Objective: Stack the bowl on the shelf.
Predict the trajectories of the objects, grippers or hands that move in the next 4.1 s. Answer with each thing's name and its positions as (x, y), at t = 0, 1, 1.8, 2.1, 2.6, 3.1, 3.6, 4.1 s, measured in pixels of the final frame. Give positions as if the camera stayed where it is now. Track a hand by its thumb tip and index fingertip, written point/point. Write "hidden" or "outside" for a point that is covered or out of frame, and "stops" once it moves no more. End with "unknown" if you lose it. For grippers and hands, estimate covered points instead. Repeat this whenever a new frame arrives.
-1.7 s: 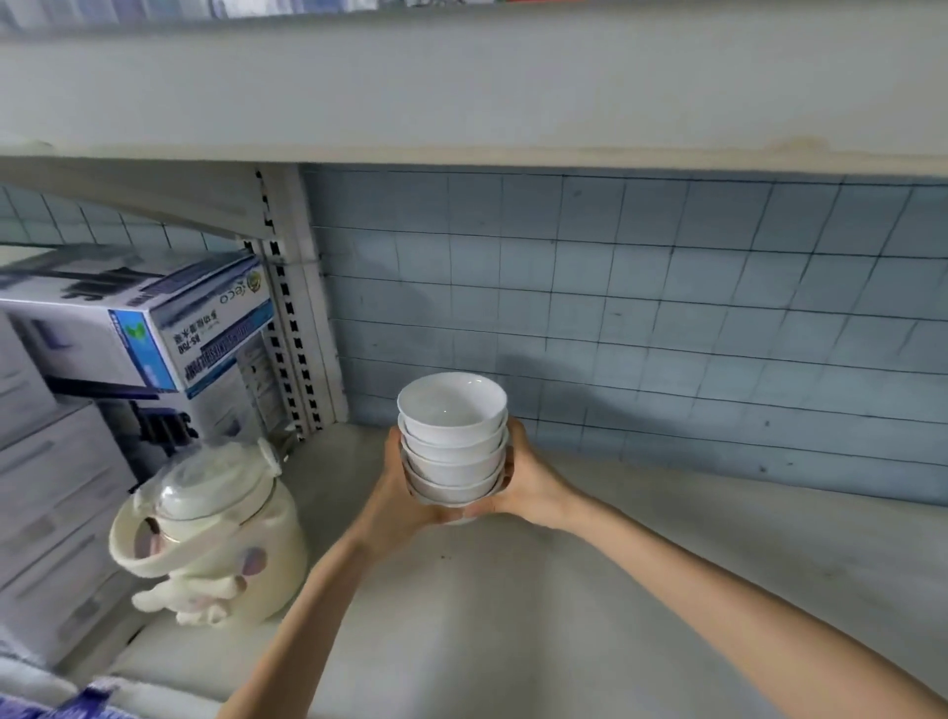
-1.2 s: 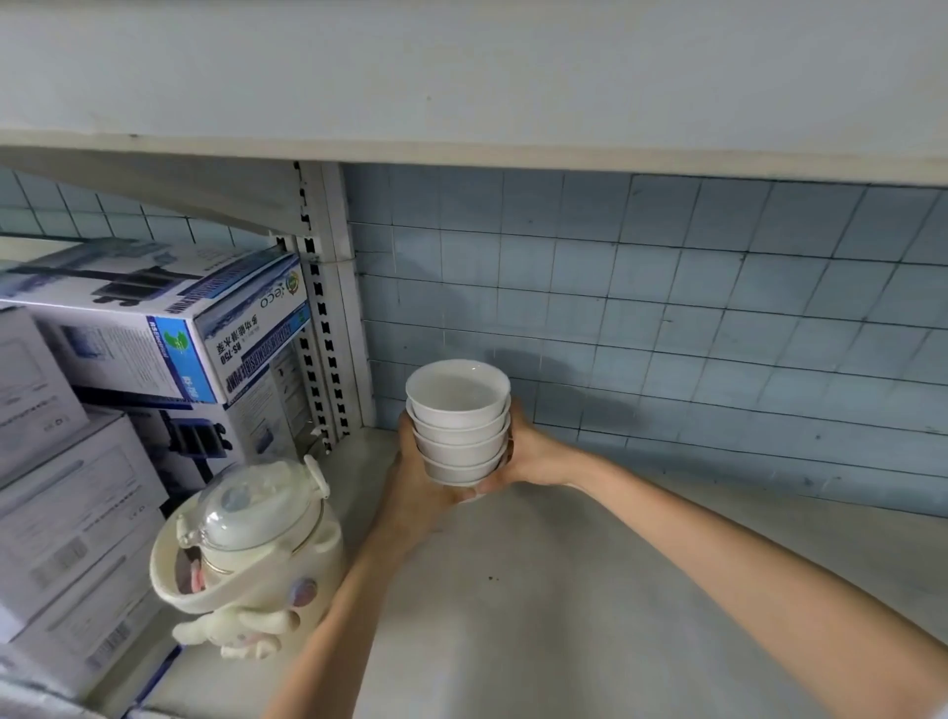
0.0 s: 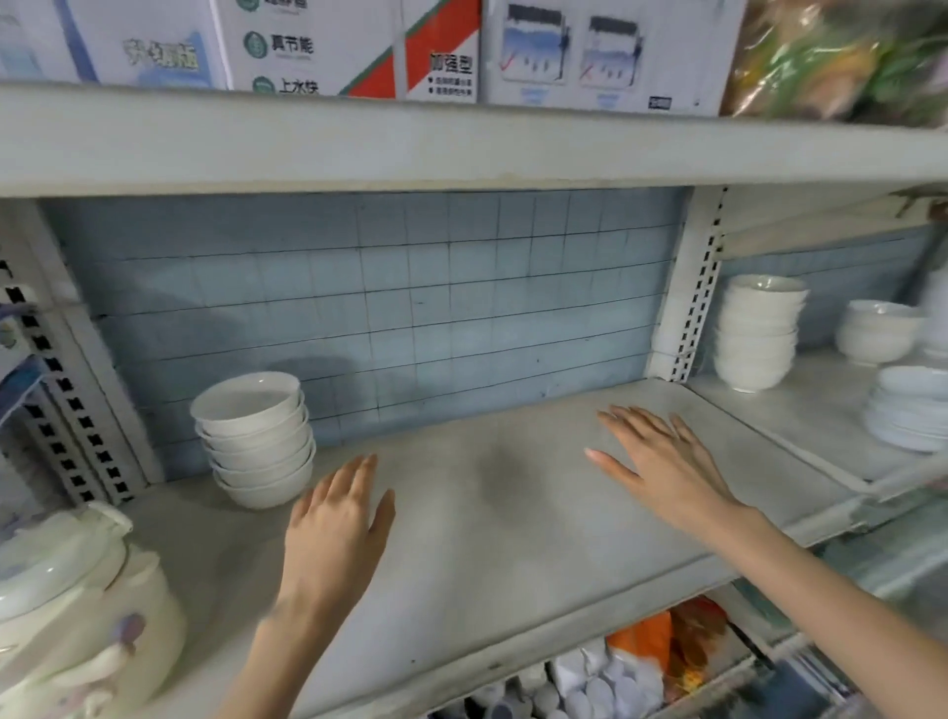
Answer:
stack of shallow dark-rimmed bowls: (910, 408) (910, 408) (910, 408) (910, 408) (909, 408) (914, 383) (886, 371) (769, 424)
left hand: (384, 509)/(365, 486) (796, 416)/(756, 379) (943, 394)/(868, 363) outside/(896, 363) outside/(892, 377) outside/(892, 356) outside/(857, 345) (873, 480)/(744, 395)
right hand: (605, 451)/(596, 406) outside outside outside outside/(916, 379) outside/(920, 348) outside/(915, 327) (838, 484)/(772, 378)

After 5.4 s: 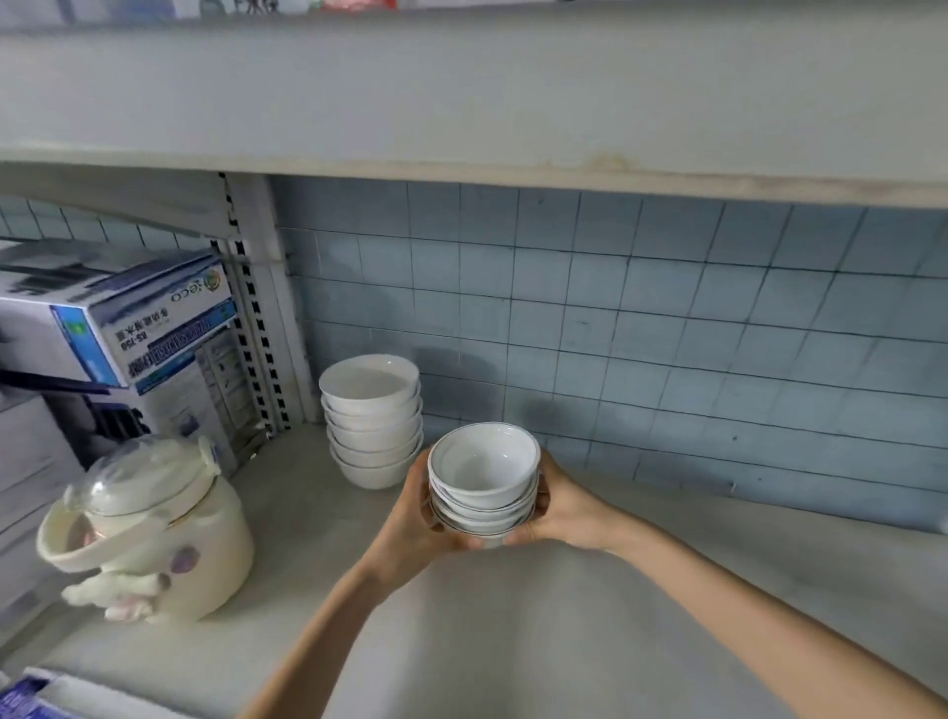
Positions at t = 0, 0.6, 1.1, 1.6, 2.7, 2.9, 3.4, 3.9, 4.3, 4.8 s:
stack of shallow dark-rimmed bowls: (484, 479) (480, 447) (476, 448) (473, 449) (479, 454) stops
left hand: (491, 555)/(459, 450) (483, 498)/(459, 435) (470, 499)/(451, 439) (453, 496)/(442, 443) (866, 706)/(810, 582) outside outside outside outside unknown
right hand: (511, 544)/(508, 455) (490, 503)/(503, 427) (473, 463)/(502, 408) (493, 462)/(547, 418) unknown

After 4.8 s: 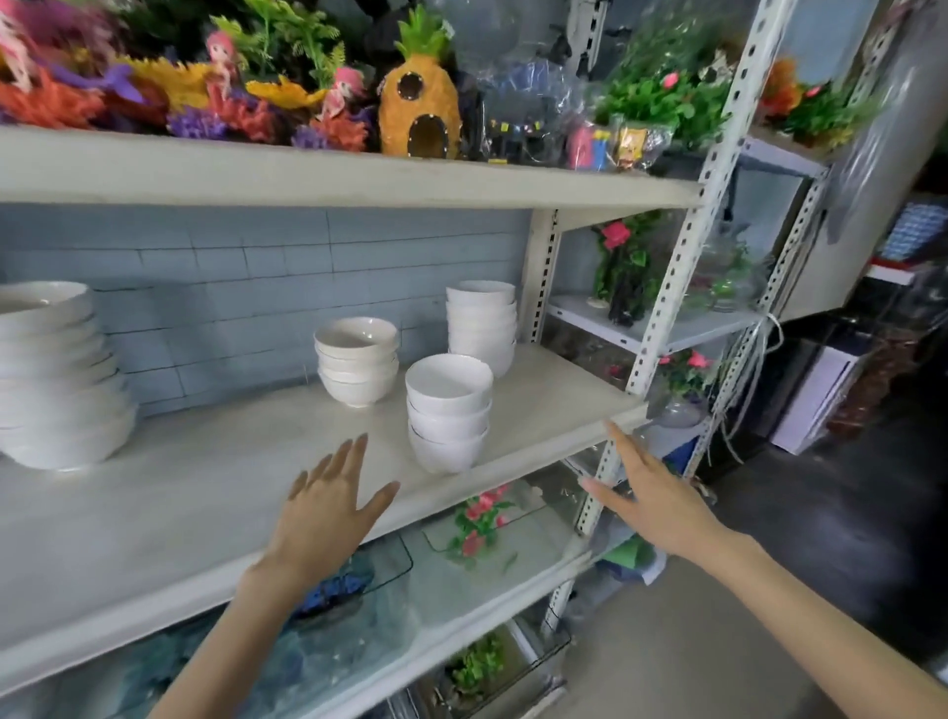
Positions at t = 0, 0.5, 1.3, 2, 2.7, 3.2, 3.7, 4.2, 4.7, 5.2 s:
stack of deep white bowls: (449, 412) (449, 407) (452, 354) (362, 387) (35, 483) outside outside outside outside outside
left hand: (395, 477)/(360, 424) (467, 457)/(417, 375) (485, 404)/(418, 328) (422, 448)/(334, 361) (53, 603)/outside outside outside outside outside outside
right hand: (580, 478)/(605, 412) (469, 451)/(485, 360) (487, 401)/(477, 308) (422, 441)/(391, 331) (93, 572)/(96, 382) outside outside outside outside outside

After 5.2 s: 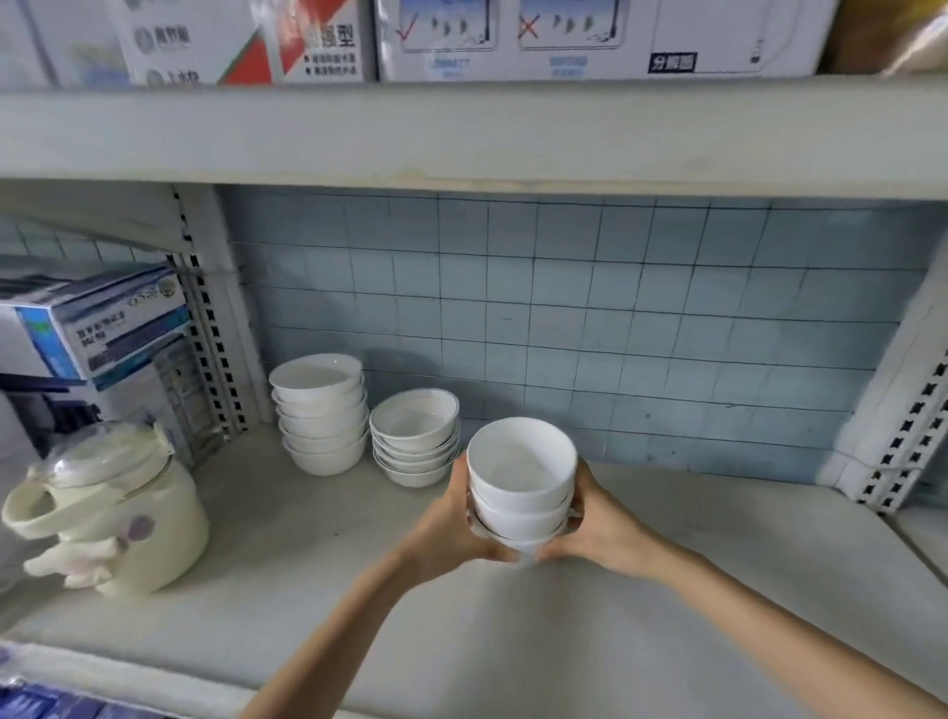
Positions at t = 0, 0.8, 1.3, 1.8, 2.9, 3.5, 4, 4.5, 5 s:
stack of deep white bowls: (521, 480) (509, 435) (506, 435) (505, 437) (505, 437) hidden hidden hidden hidden
left hand: (520, 562)/(496, 453) (523, 469)/(478, 410) (519, 453)/(482, 405) (483, 459)/(480, 453) outside/(876, 515) outside outside outside outside
right hand: (530, 560)/(545, 442) (514, 439)/(527, 390) (517, 426)/(526, 390) (571, 439)/(594, 409) unknown

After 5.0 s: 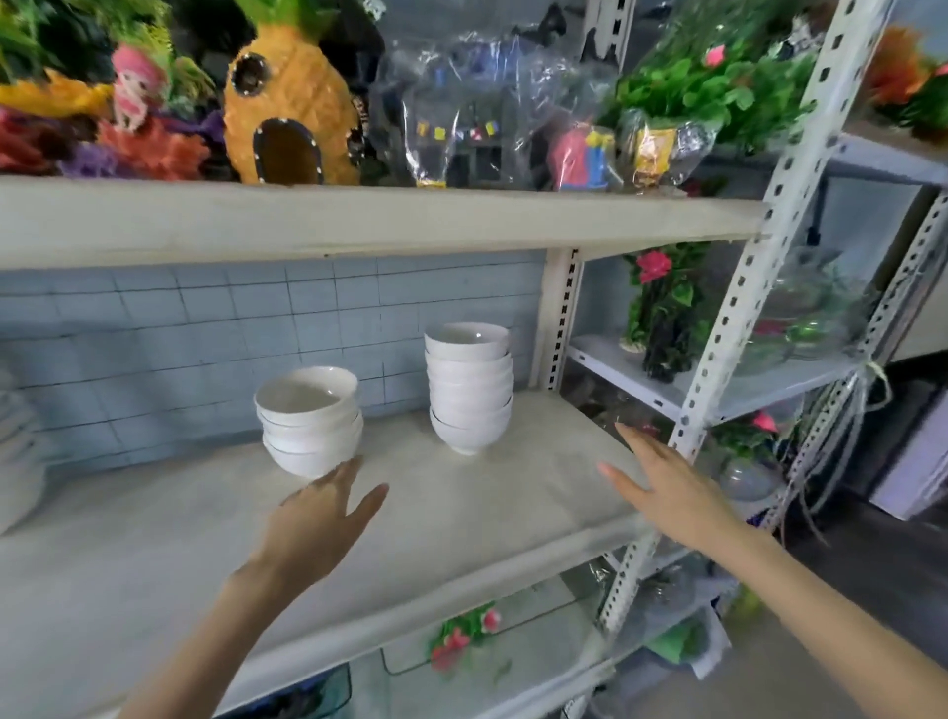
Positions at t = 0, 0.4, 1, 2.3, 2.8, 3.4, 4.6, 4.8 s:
stack of three wide white bowls: (468, 357) (468, 357) (468, 357) (477, 332) (478, 343) (549, 401) outside outside
left hand: (384, 477)/(364, 451) (458, 437)/(414, 391) (475, 434)/(435, 361) (480, 368)/(435, 311) (477, 389)/(427, 311) (595, 479)/(479, 378) outside outside
right hand: (600, 463)/(615, 417) (527, 411)/(544, 368) (484, 429)/(497, 348) (501, 353)/(504, 291) (504, 376)/(506, 311) (613, 461)/(567, 359) outside outside

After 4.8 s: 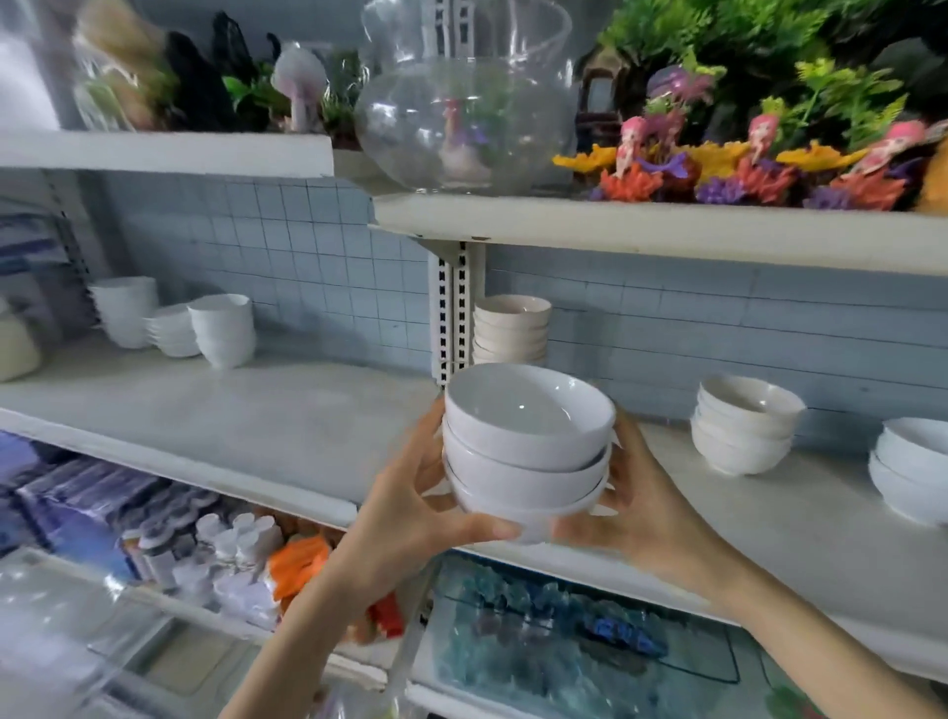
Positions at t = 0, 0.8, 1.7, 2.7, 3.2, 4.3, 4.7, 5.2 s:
stack of three wide white bowls: (527, 446) (306, 339) (190, 366) (254, 330) (264, 328) (227, 321) (227, 321) hidden
left hand: (516, 543)/(462, 393) (290, 383)/(278, 306) (163, 409)/(188, 354) (256, 357)/(244, 323) (258, 349)/(249, 321) (173, 320)/(202, 314) (234, 331)/(258, 315) (336, 389)/(357, 360)
right hand: (548, 541)/(576, 387) (298, 385)/(344, 300) (163, 405)/(223, 342) (233, 333)/(288, 317) (259, 340)/(285, 314) (252, 382)/(330, 376) (310, 413)/(398, 414) (487, 535)/(603, 566)

